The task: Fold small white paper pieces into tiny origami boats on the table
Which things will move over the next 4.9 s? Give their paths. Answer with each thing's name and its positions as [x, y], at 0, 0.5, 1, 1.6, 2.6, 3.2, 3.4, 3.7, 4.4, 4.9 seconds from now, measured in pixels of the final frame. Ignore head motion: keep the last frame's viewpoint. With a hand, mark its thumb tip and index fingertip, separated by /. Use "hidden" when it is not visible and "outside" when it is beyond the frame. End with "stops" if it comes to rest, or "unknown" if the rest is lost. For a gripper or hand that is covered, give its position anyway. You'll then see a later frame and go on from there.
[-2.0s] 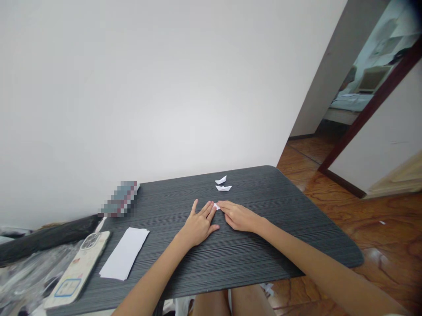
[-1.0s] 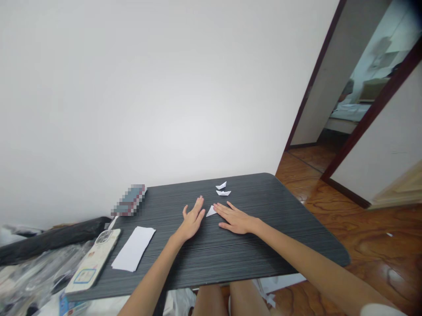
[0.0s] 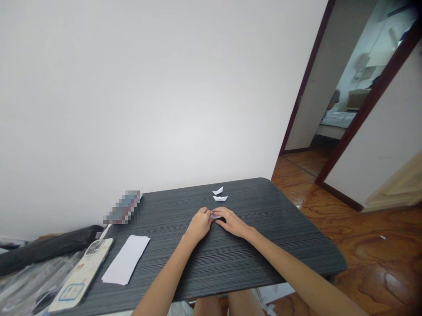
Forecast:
folded white paper: [213, 216] [213, 205] [213, 209] [212, 206] [212, 204] [213, 208] [212, 209] [214, 212] [212, 206] [215, 207]
left hand: [213, 217]/[213, 217] [212, 210]/[216, 209] [210, 209]/[214, 202] [208, 205]/[214, 206] [213, 208]/[213, 201] [212, 206]/[213, 207] [212, 206]/[212, 207] [212, 208]/[214, 204] [209, 206]/[207, 205] [214, 210]/[212, 203]
right hand: [217, 222]/[210, 213] [212, 209]/[212, 207] [215, 208]/[211, 207] [217, 209]/[211, 208] [214, 208]/[213, 202] [213, 209]/[212, 207] [213, 209]/[211, 208] [215, 206]/[215, 205] stops

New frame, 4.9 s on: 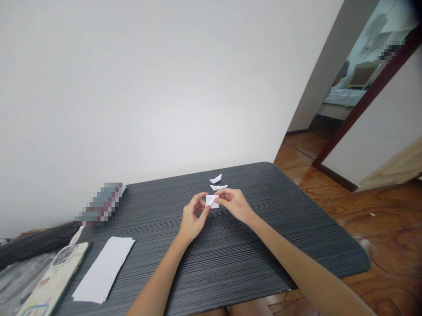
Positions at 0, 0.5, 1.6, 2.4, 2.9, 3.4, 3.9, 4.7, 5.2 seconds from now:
folded white paper: [212, 202] [210, 207] [211, 212] [209, 201] [208, 206] [211, 214] [209, 207] [209, 204] [209, 198]
left hand: [210, 206]/[208, 197] [206, 202]/[208, 205] [209, 205]/[211, 208] [211, 205]/[205, 193] [214, 208]/[207, 194] [207, 204]/[210, 195] stops
right hand: [214, 201]/[213, 198] [212, 203]/[212, 204] [212, 207]/[211, 209] [212, 204]/[215, 207] [211, 205]/[215, 208] [209, 206]/[212, 214] [211, 205]/[211, 198] [210, 207]/[210, 204] [213, 206]/[209, 202]

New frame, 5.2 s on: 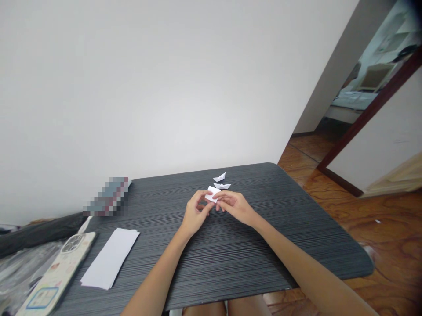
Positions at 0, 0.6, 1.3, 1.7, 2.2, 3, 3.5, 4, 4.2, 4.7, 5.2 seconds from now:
folded white paper: [213, 195] [214, 197] [216, 198] [215, 200] [215, 200] [213, 204] [215, 206] [219, 209] stops
left hand: [214, 204]/[213, 195] [214, 205]/[216, 200] [211, 203]/[212, 201] [210, 201]/[211, 202] [209, 200]/[210, 202] [215, 205]/[215, 194] [214, 202]/[214, 198] [214, 204]/[215, 205] stops
right hand: [217, 203]/[213, 199] [219, 203]/[218, 199] [221, 203]/[223, 199] [220, 203]/[222, 201] [219, 201]/[223, 200] [219, 206]/[222, 205] [218, 202]/[220, 204] [219, 202]/[222, 206] [219, 202]/[221, 203] [219, 201]/[218, 204] [220, 203]/[222, 205]

